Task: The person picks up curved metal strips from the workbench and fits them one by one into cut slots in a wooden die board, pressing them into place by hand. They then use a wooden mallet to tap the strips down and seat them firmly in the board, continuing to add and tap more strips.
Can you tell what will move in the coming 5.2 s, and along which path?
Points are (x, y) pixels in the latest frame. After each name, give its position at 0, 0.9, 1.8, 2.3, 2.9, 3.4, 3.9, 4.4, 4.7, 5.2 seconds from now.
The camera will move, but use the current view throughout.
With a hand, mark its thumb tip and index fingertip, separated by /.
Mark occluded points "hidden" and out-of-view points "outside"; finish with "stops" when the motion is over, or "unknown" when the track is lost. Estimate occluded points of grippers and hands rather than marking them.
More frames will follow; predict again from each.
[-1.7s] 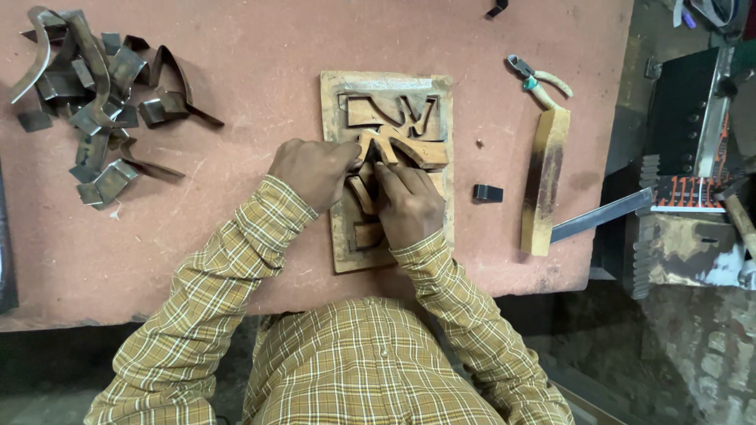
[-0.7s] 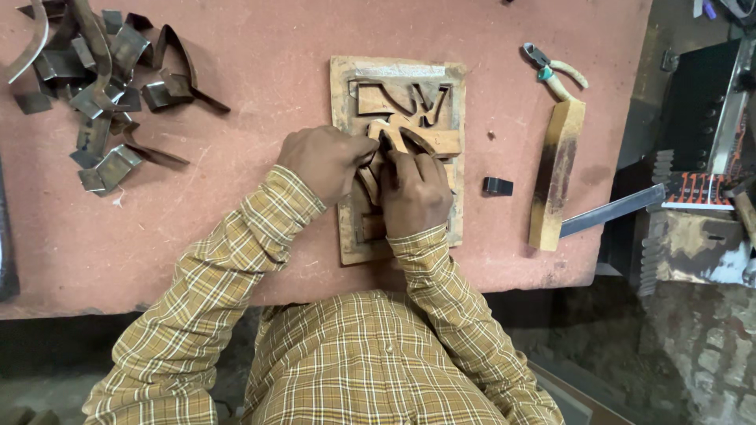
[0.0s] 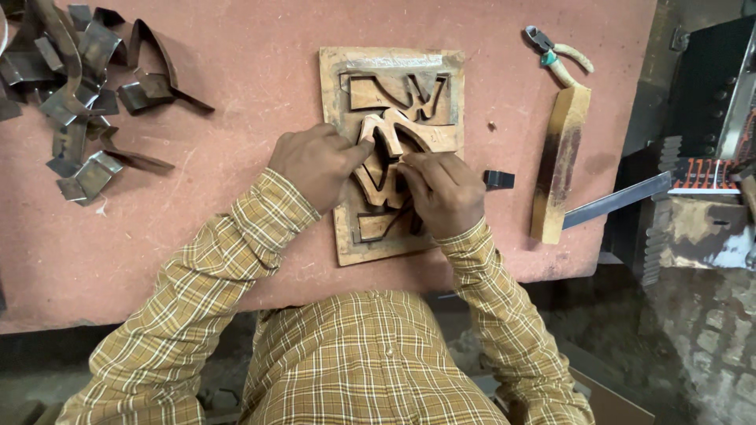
wooden block mallet: (560, 165) (560, 165) (685, 137) (539, 95) (529, 144) (530, 114) (524, 150) (518, 190) (489, 207) (485, 218)
left hand: (341, 169)/(363, 145) (358, 184)/(369, 154) (366, 176)/(359, 147) (371, 169)/(361, 153) (369, 176)/(365, 150) (368, 178)/(366, 155) (373, 218)/(378, 194) (379, 210)/(376, 199) (380, 208)/(377, 197) (369, 250)/(369, 226)
right hand: (407, 162)/(412, 155) (451, 152)/(454, 139) (644, 142)/(632, 113) (450, 88)/(451, 69) (463, 144)/(474, 124) (476, 124)/(501, 94) (459, 156)/(476, 129) (480, 200)/(494, 173) (454, 211)/(472, 193) (432, 203)/(456, 181)

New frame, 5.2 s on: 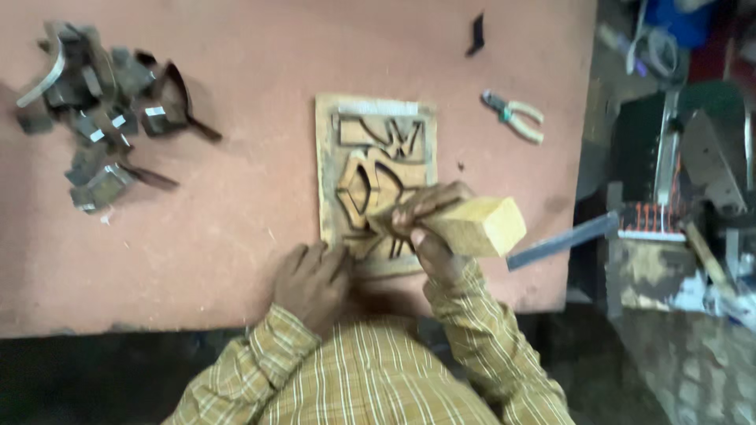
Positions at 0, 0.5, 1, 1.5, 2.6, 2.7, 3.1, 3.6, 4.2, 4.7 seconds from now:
wooden die board: (377, 187) (368, 167) (370, 165) (370, 165) (366, 166) (366, 166) (371, 167) (380, 193) stops
wooden block mallet: (449, 224) (439, 196) (603, 145) (603, 136) (537, 129) (452, 132) (446, 179) (518, 140) (503, 154) (503, 154)
left hand: (350, 275)/(351, 251) (319, 254)/(315, 223) (321, 254)/(316, 220) (323, 252)/(317, 221) (325, 251)/(317, 221) (323, 245)/(317, 219) (324, 254)/(319, 222) (331, 278)/(319, 250) (324, 242)/(321, 226) (329, 222)/(333, 204)
right hand: (406, 216)/(425, 198) (423, 215)/(433, 199) (578, 176)/(587, 130) (617, 170)/(635, 141) (534, 179)/(521, 128) (456, 135)/(459, 111) (412, 193)/(414, 173) (493, 144)/(527, 110) (380, 217)/(380, 209) (369, 216)/(361, 207)

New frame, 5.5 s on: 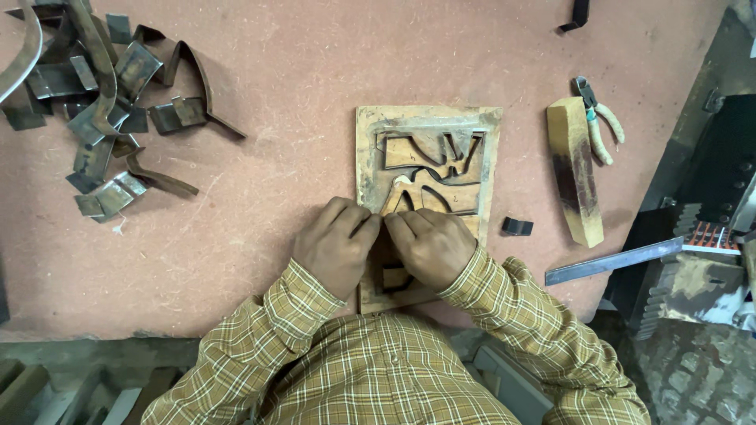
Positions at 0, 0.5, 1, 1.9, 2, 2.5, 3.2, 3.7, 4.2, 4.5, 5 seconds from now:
wooden die board: (424, 204) (424, 204) (424, 204) (424, 204) (424, 204) (424, 204) (424, 204) (424, 204) (422, 194) (416, 181) (390, 194)
wooden block mallet: (575, 171) (574, 161) (689, 177) (488, 266) (500, 268) (499, 274) (523, 304) (567, 230) (499, 96) (480, 92) (433, 237)
left hand: (362, 234)/(374, 215) (368, 221)/(375, 212) (371, 212)/(371, 200) (372, 209)/(374, 205) (372, 209)/(372, 207) (376, 207)/(372, 208) (377, 212)/(379, 204) (367, 227)/(357, 225) (368, 294)/(366, 287) (328, 232)/(326, 223) (361, 73)/(374, 74)
right hand: (402, 234)/(398, 219) (537, 156)/(576, 132) (671, 194)/(629, 178) (431, 253)/(457, 241) (435, 251)/(459, 240) (446, 260)/(467, 244) (475, 287)/(493, 270) (507, 223)/(517, 200) (480, 117)/(494, 76) (480, 122)/(497, 99) (444, 268)/(451, 254)

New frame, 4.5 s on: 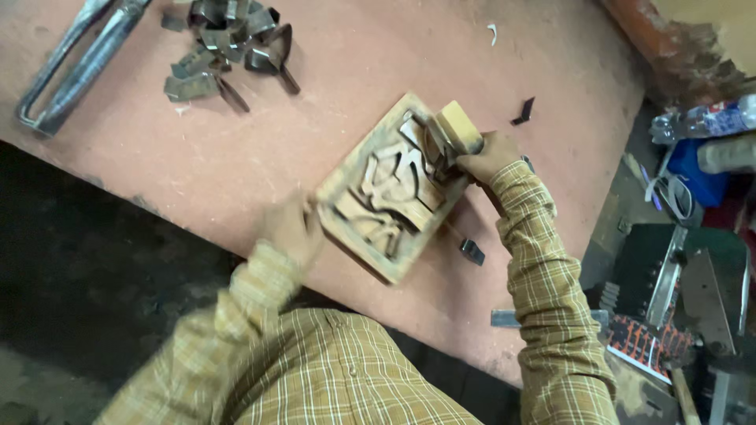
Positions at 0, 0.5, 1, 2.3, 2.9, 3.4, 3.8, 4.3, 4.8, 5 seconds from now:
wooden die board: (398, 189) (376, 191) (364, 181) stops
wooden block mallet: (456, 136) (403, 247) (524, 321) (515, 302) (541, 239) (473, 233) (471, 242) (447, 229) (446, 229) (435, 235)
left hand: (316, 210)/(316, 204) (381, 98)/(389, 103) (419, 163)/(421, 158) (401, 190)/(402, 178) (409, 192)/(410, 183) (413, 188)/(409, 181) (411, 189)/(408, 183) (408, 191)/(408, 181) stops
right hand: (453, 159)/(467, 154) (403, 281)/(411, 277) (482, 312)/(500, 305) (463, 302)/(477, 296) (490, 263)/(502, 249) (456, 258)/(455, 226) (454, 277)/(459, 240) (423, 283)/(455, 235) (423, 280)/(455, 240) (419, 285)/(441, 246)

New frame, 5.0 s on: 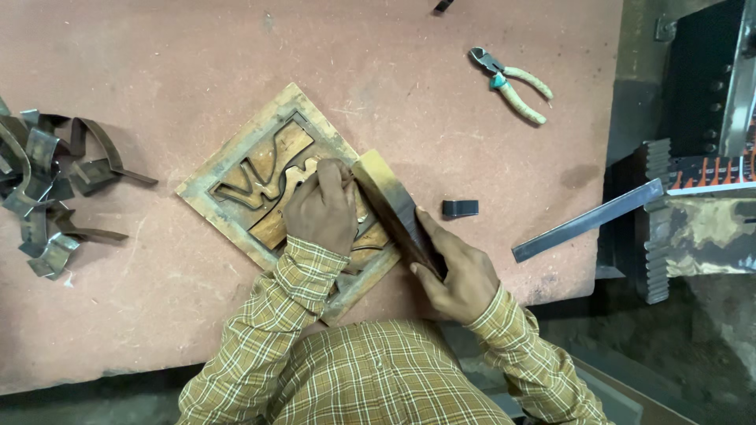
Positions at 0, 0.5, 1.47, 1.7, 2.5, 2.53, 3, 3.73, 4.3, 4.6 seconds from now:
wooden die board: (298, 202) (298, 202) (306, 188) (304, 201) (300, 199) (298, 200) (298, 199) (283, 202) stops
wooden block mallet: (402, 224) (401, 228) (486, 168) hidden (367, 174) (371, 178) (411, 89) (428, 124) (419, 98) (534, 139)
flat steel bar: (587, 221) (587, 221) (587, 221) (587, 221) (587, 221) (587, 221) (587, 221) (591, 221) (327, 153) (388, 122)
left hand: (349, 181)/(338, 173) (353, 177)/(341, 167) (341, 292)/(326, 250) (334, 292)/(313, 255) (334, 297)/(275, 245) (334, 299)/(275, 245) (331, 296)/(275, 245) (339, 295)/(311, 228) (311, 162)/(388, 166) (400, 129)/(402, 158)
right hand: (417, 269)/(423, 214) (414, 267)/(423, 208) (444, 134)/(434, 120) (551, 286)/(553, 225) (380, 160)/(390, 135) (397, 162)/(402, 138) (382, 72)/(396, 43) (573, 205)/(592, 182) (417, 125)/(459, 81) (511, 170)/(502, 143)

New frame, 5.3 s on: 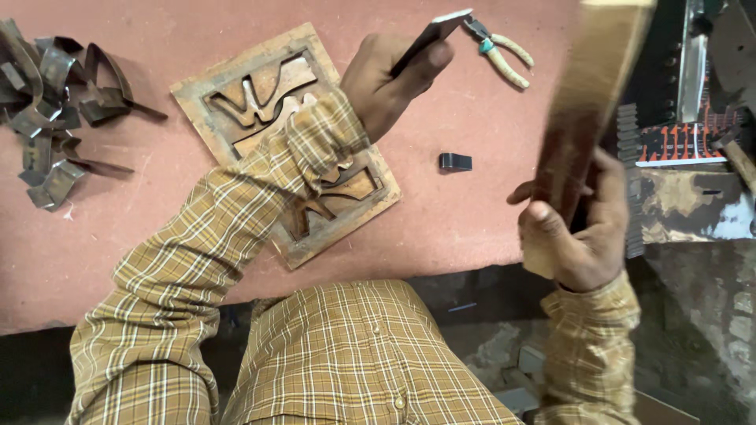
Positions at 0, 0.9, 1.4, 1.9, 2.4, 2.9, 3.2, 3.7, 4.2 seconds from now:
wooden die board: (286, 145) (286, 145) (286, 145) (292, 148) (307, 159) (331, 165) (333, 166) (333, 163) (325, 162)
wooden block mallet: (579, 136) (523, 79) (528, 192) stops
flat steel bar: (413, 56) (389, 80) (417, 92) (407, 30) stops
small black folded metal strip: (455, 162) (455, 162) (455, 162) (455, 162) (461, 153) (468, 145) (422, 195) (408, 174) (428, 120)
left hand: (442, 51)/(399, 92) (421, 81)/(398, 105) (429, 130)/(433, 122) (299, 37)/(271, 6) (278, 222)/(229, 201) (336, 257)/(286, 228) (312, 225)/(276, 194) (286, 212)/(237, 172) (288, 220)/(236, 188)
right hand: (533, 210)/(573, 160) (521, 175)/(600, 70) (511, 210)/(531, 188) (433, 211)/(439, 189) (379, 77)/(368, 47) (465, 147)/(471, 128) (437, 186)/(430, 178) (402, 186)/(413, 170) (434, 126)/(439, 116)

